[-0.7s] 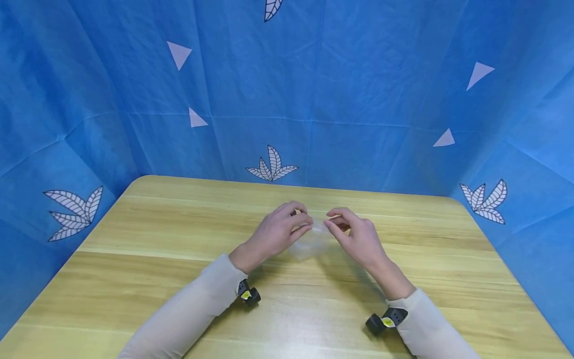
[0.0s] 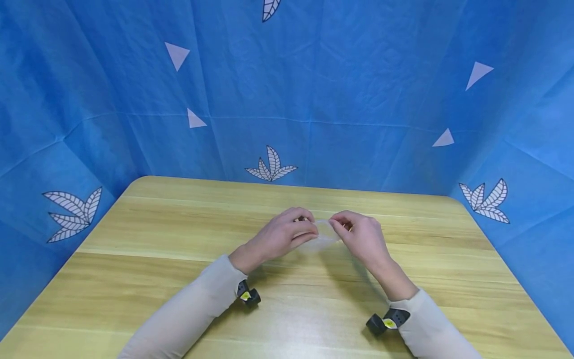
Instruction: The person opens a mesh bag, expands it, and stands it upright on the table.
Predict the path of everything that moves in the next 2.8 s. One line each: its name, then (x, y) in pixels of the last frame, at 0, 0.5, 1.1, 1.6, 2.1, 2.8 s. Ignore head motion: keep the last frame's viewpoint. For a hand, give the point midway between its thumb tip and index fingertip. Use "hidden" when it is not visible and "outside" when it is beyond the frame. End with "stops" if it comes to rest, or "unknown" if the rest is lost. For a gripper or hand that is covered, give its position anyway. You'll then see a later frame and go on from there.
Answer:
small translucent white mesh bag: (319, 236) (312, 244) stops
left hand: (318, 236) (314, 226) (306, 222) (305, 227) (305, 228) (301, 231)
right hand: (330, 221) (330, 220) (332, 229) (327, 233) (329, 232) (333, 226)

